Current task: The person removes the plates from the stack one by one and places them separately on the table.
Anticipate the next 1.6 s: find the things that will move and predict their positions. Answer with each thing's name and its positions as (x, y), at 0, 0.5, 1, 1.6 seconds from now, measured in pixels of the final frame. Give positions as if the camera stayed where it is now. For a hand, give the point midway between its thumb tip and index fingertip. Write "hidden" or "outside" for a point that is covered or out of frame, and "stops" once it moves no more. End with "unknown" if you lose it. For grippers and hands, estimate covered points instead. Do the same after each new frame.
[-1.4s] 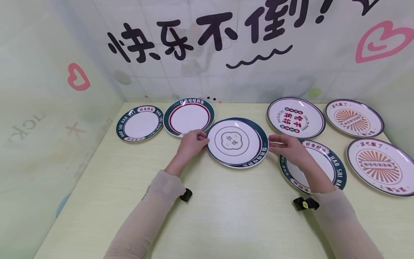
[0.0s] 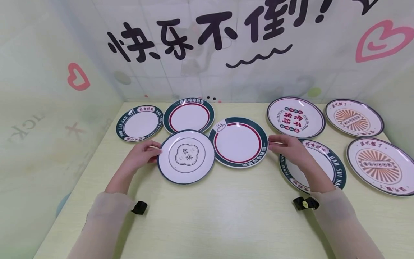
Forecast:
white plate with black flower outline: (186, 156) (168, 160) (156, 157) (154, 156)
left hand: (156, 149) (140, 154) (128, 153) (126, 152)

